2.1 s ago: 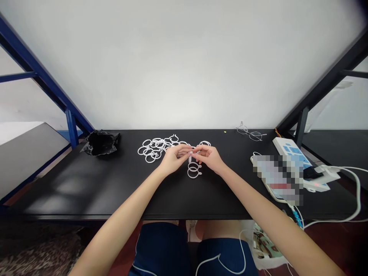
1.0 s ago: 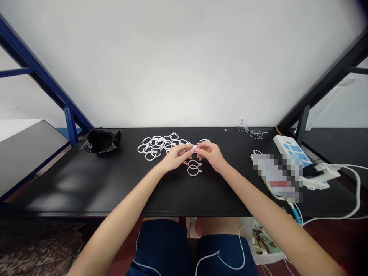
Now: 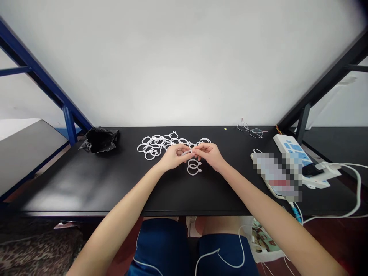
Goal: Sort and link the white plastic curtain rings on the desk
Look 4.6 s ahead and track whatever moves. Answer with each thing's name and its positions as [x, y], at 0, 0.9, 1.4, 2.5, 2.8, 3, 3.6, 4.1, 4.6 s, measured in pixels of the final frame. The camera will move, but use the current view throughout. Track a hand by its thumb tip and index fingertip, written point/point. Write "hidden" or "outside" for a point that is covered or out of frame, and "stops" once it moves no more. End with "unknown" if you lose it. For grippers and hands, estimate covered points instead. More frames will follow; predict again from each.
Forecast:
white plastic curtain ring: [187, 153] [187, 152] [190, 159] stops
white plastic curtain ring: hidden hidden [202, 145] [202, 146] [203, 144] [203, 141] [194, 148] [191, 149] [191, 150]
right hand: [192, 151]/[193, 152] [193, 151]/[193, 151] [205, 137]/[204, 142] [203, 152]/[203, 153] [201, 148]/[203, 149] [203, 143]/[205, 144] [200, 149]/[200, 149] [196, 153]/[194, 148] [194, 150]/[195, 148]

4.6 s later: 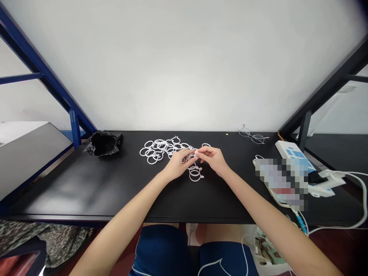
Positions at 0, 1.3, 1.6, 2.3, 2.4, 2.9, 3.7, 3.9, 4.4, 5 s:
white plastic curtain ring: [193, 155] [192, 157] [194, 162] [199, 166] stops
white plastic curtain ring: hidden hidden [215, 156] [215, 156] [215, 156] [215, 156] [215, 162] [218, 170] [218, 169] [197, 160]
left hand: [197, 159]/[198, 153] [195, 160]/[196, 151] [198, 167]/[198, 158] [199, 166]/[198, 160] [197, 161]/[197, 158] [191, 154]/[194, 153] [195, 159]/[197, 155] [194, 157]/[196, 154] [193, 156]/[196, 155] [200, 168]/[200, 153]
right hand: [196, 155]/[197, 154] [203, 147]/[202, 148] [211, 141]/[210, 144] [209, 143]/[208, 146] [209, 143]/[208, 146] [213, 146]/[212, 147] [205, 158]/[207, 154] [206, 159]/[209, 154] [214, 167]/[217, 166] [197, 157]/[198, 159]

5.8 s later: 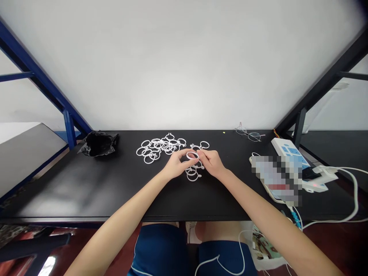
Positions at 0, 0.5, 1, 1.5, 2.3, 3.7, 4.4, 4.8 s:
left hand: [198, 159]/[198, 154] [195, 156]/[196, 155] [196, 158]/[195, 159] [195, 157]/[193, 163] [195, 156]/[194, 164] [191, 158]/[190, 158] [194, 155]/[193, 145] [194, 155]/[194, 145]
right hand: [199, 152]/[203, 162] [197, 154]/[195, 163] [196, 155]/[199, 165] [194, 156]/[194, 165] [196, 155]/[196, 165] [199, 153]/[196, 151] [193, 157]/[191, 155] [195, 154]/[192, 148]

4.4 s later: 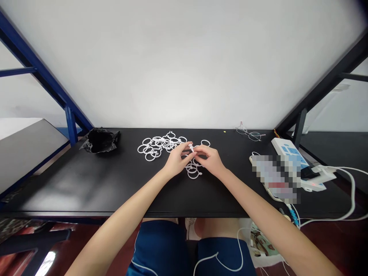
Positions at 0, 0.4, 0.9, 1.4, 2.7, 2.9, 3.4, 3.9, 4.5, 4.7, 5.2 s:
white plastic curtain ring: [191, 150] [192, 149] [192, 151] [192, 151] [187, 149] [183, 148] [189, 158] [190, 159] [191, 159] hidden hidden
white plastic curtain ring: hidden hidden hidden hidden [198, 149] [198, 148] [197, 149] [198, 150] [195, 146] [193, 147] [191, 149]
left hand: [195, 153]/[194, 144] [195, 153]/[195, 143] [196, 154]/[198, 149] [196, 155]/[198, 149] [188, 149]/[191, 145] [184, 146]/[186, 145] [195, 160]/[195, 154] [197, 162]/[195, 155] [191, 152]/[190, 144] [194, 154]/[192, 144] [197, 156]/[192, 147]
right hand: [194, 155]/[192, 153] [197, 152]/[194, 146] [197, 150]/[195, 149] [197, 151]/[196, 151] [205, 146]/[202, 146] [200, 152]/[200, 150] [199, 154]/[199, 153] [199, 154]/[199, 156] [198, 148]/[199, 147] [197, 150]/[196, 146] [195, 153]/[194, 151]

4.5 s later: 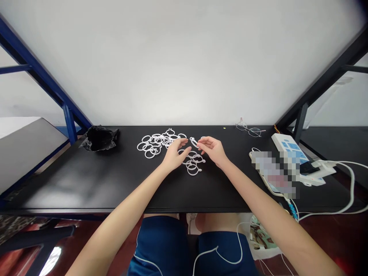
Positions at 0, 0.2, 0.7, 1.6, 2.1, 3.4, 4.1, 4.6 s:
white plastic curtain ring: [194, 143] [192, 144] [190, 146] [190, 145] [189, 143] [188, 143] [187, 152] [186, 154]
left hand: [190, 148]/[189, 141] [193, 150]/[191, 141] [196, 152]/[191, 144] [193, 148]/[193, 143] [190, 147]/[190, 139] [190, 146]/[189, 140] [193, 155]/[192, 152] [196, 159]/[192, 154]
right hand: [197, 145]/[198, 143] [196, 147]/[195, 143] [194, 149]/[194, 148] [197, 146]/[199, 145] [196, 148]/[195, 145] [196, 148]/[195, 146] [203, 144]/[201, 141] [204, 147]/[202, 144]

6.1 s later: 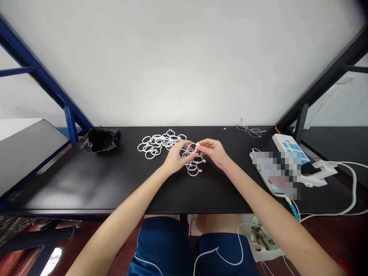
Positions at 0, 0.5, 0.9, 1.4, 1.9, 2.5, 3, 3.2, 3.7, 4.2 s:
white plastic curtain ring: [193, 147] [189, 149] [188, 150] [188, 151] [186, 150] [189, 156] [191, 152] stops
white plastic curtain ring: hidden hidden hidden hidden hidden hidden hidden [172, 142] [171, 143] [166, 135]
left hand: [198, 154]/[194, 144] [193, 148]/[191, 153] [193, 150]/[188, 154] [193, 150]/[190, 155] [191, 147]/[188, 154] [198, 162]/[193, 154] [172, 147]/[180, 144] [171, 147]/[177, 144] [170, 147]/[177, 146] [169, 136]/[172, 133]
right hand: [198, 148]/[197, 146] [197, 149]/[195, 147] [196, 150]/[195, 148] [195, 151]/[194, 149] [198, 146]/[196, 147] [204, 138]/[203, 141] stops

